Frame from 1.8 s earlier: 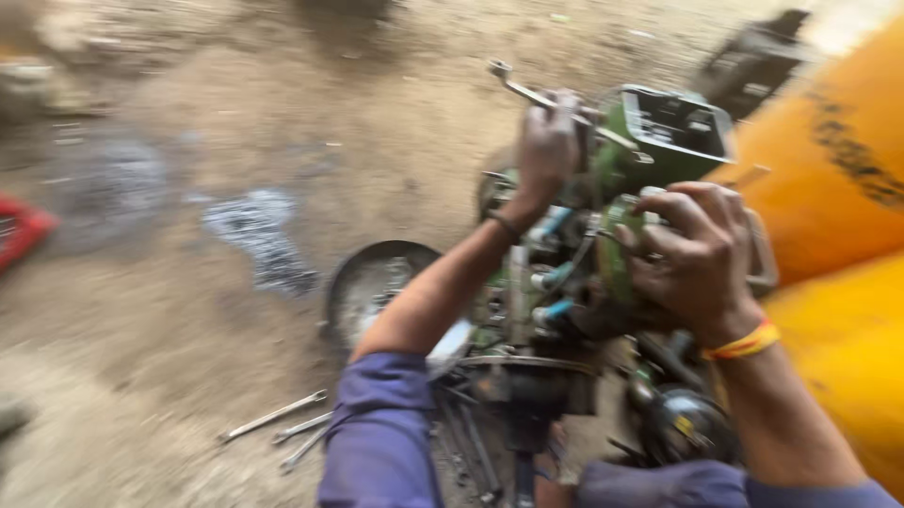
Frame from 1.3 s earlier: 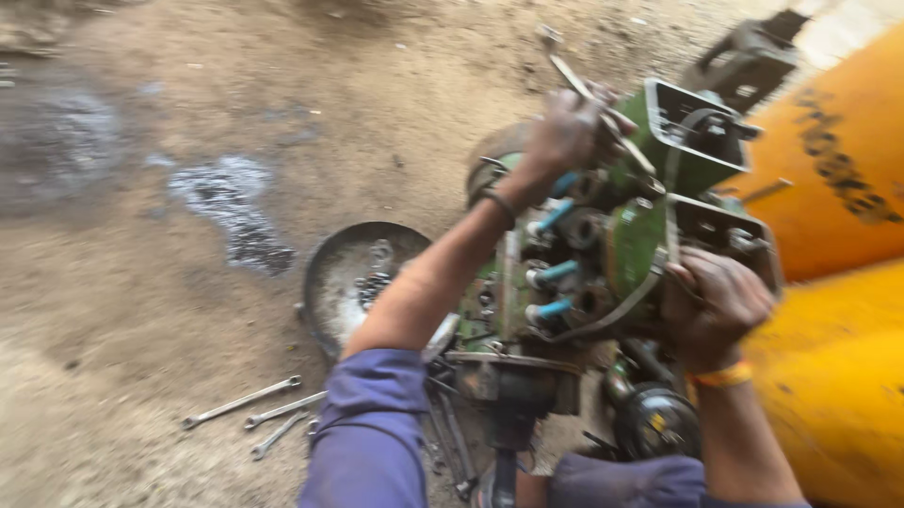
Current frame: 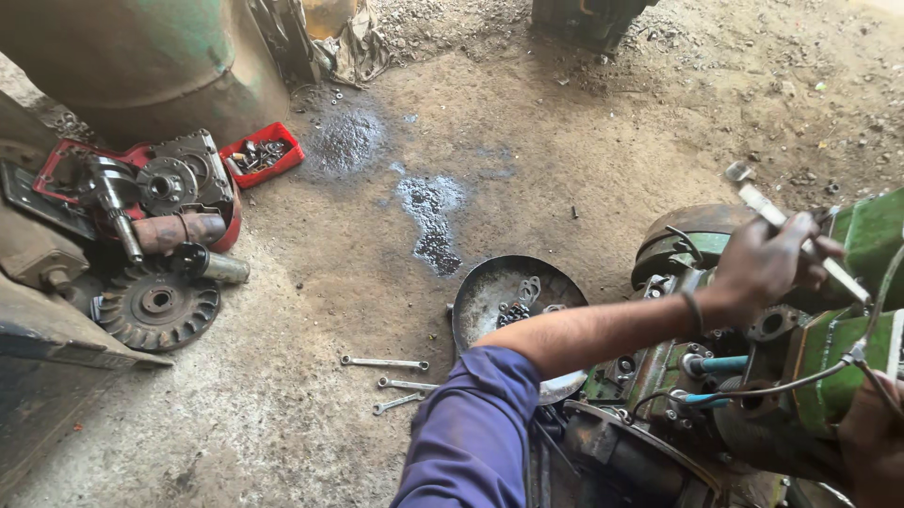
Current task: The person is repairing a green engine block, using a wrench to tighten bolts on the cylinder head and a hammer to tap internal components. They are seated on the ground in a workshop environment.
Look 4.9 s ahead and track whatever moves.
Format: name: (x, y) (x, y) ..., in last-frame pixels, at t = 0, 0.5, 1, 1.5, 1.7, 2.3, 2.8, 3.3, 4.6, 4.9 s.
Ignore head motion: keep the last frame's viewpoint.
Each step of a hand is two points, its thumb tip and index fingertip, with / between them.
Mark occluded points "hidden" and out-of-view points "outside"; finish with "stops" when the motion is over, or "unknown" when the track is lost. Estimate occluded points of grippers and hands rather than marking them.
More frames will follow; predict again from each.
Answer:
long silver ring wrench: (801, 234) (805, 295) (786, 220) (812, 219) (810, 226) (861, 253) (866, 257) (871, 252) (887, 399) (637, 385)
thin branched metal oil pipe: (856, 353) (850, 351) (827, 387) (885, 400) outside outside outside outside (782, 332) (770, 333)
left hand: (802, 226)/(827, 254) (799, 268)/(816, 316) (791, 237)/(788, 259) (854, 235)/(837, 249) (848, 235)/(828, 248) (893, 221)/(874, 248) (855, 216)/(875, 241) (892, 214)/(883, 241) (741, 277)/(790, 319) (550, 302)/(584, 310)
right hand: (834, 363)/(847, 374) (846, 373)/(859, 388) (869, 391)/(880, 413) (874, 379)/(890, 413) (888, 392)/(899, 421) (899, 401)/outside (896, 405)/outside outside (889, 420)/(898, 439) outside

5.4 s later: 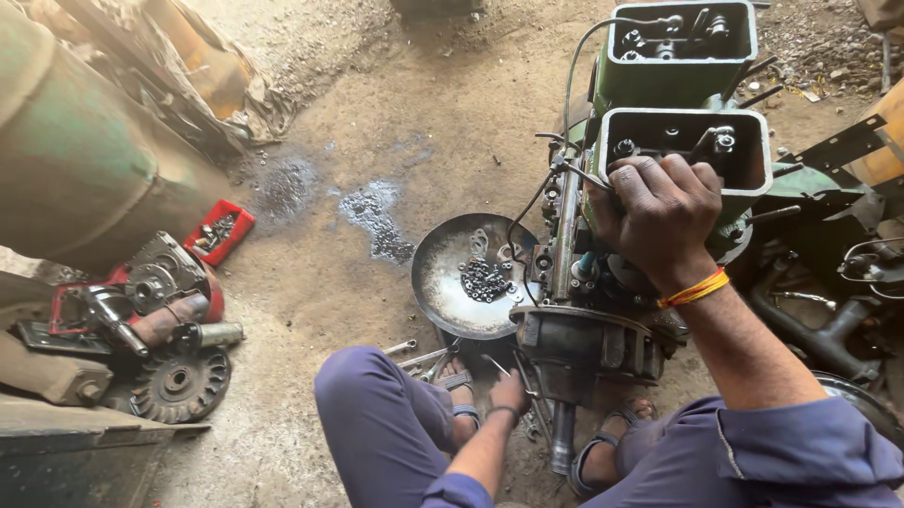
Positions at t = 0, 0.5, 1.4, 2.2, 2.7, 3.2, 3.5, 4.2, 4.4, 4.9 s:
thin branched metal oil pipe: (561, 164) (561, 156) (560, 158) (548, 149) (524, 122) (525, 113) stops
left hand: (526, 375)/(524, 376) (531, 108)/(530, 109) (602, 120)/(616, 119) (600, 120)/(622, 115) (601, 123)/(617, 119) (602, 128)/(618, 114) (605, 123)/(621, 114) (605, 132)/(620, 115) stops
right hand: (590, 178)/(616, 187) (596, 167)/(618, 178) (592, 181)/(606, 165) (595, 177)/(600, 160) (568, 140)/(576, 131) (627, 170)/(631, 159) (642, 161)/(650, 167) stops

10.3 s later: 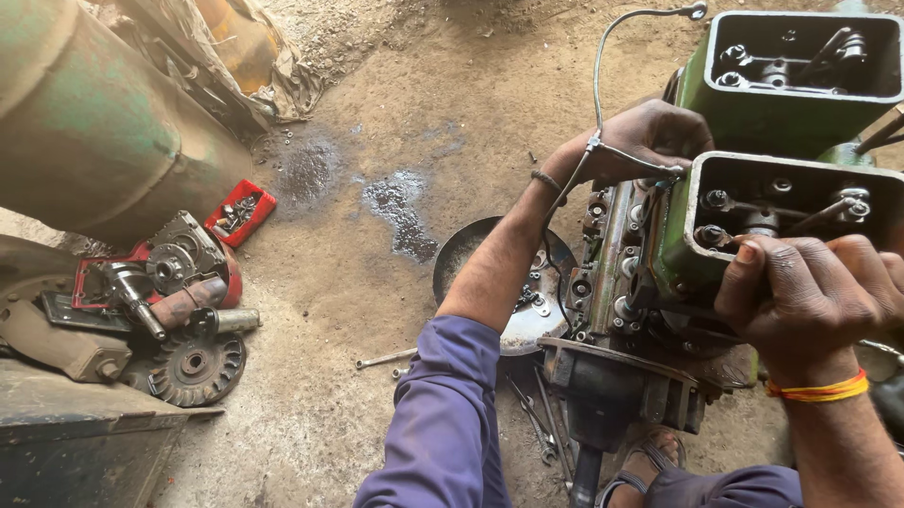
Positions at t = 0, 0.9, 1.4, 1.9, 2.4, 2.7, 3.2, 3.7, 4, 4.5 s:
left hand: (699, 176)/(711, 160) (700, 174)/(704, 157) (693, 169)/(705, 153) (700, 173)/(708, 154) (699, 168)/(710, 150) (697, 168)/(704, 154) (698, 170)/(709, 150) (683, 170)/(688, 153) (685, 173)/(691, 156) (697, 173)/(712, 163)
right hand: (753, 255)/(759, 257) (750, 249)/(756, 247) (750, 249)/(756, 247) (755, 248)/(757, 247) (749, 242)/(760, 250) (753, 241)/(761, 251) (757, 246)/(758, 249) (744, 246)/(747, 256) (739, 212)/(748, 211) (790, 97)/(814, 104)

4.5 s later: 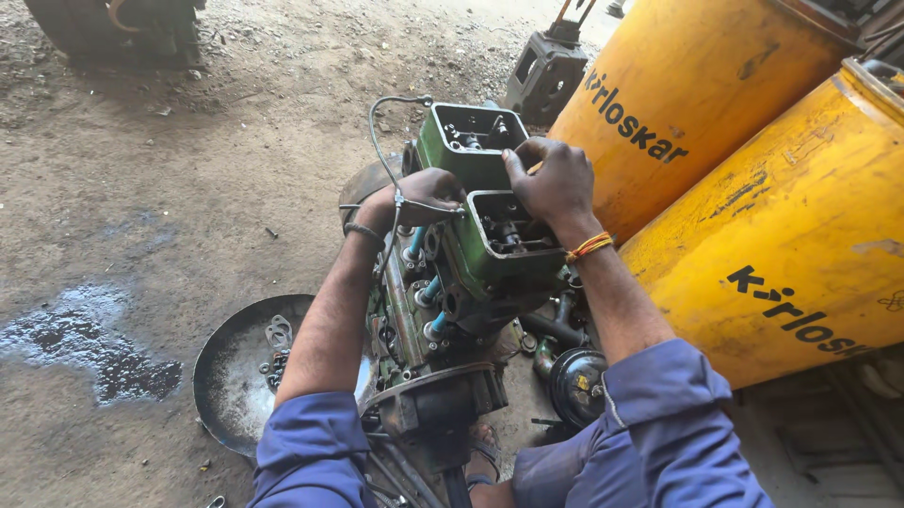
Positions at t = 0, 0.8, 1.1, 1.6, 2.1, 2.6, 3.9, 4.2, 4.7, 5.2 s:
left hand: (460, 211)/(463, 203) (454, 213)/(452, 206) (451, 209)/(451, 205) (444, 207)/(440, 198) (449, 206)/(444, 198) (448, 205)/(445, 201) (470, 197)/(467, 195) (471, 198)/(468, 194) (472, 200)/(469, 185) (470, 204)/(464, 196)
right hand: (506, 156)/(515, 159) (453, 170)/(460, 172) (447, 166)/(460, 172) (444, 166)/(460, 176) (443, 168)/(459, 175) (440, 167)/(460, 182) (456, 157)/(471, 181) (455, 157)/(474, 179) stops

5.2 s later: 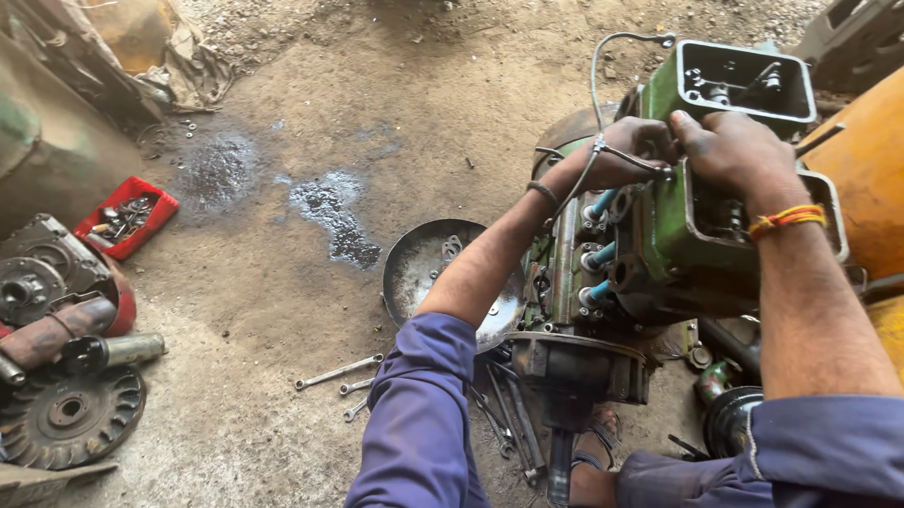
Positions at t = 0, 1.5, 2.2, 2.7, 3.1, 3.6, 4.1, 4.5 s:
left hand: (675, 174)/(671, 163) (670, 172)/(677, 162) (672, 174)/(677, 161) (669, 172)/(672, 157) (669, 170)/(669, 158) (666, 171)/(666, 162) (667, 176)/(680, 157) (674, 165)/(686, 145)

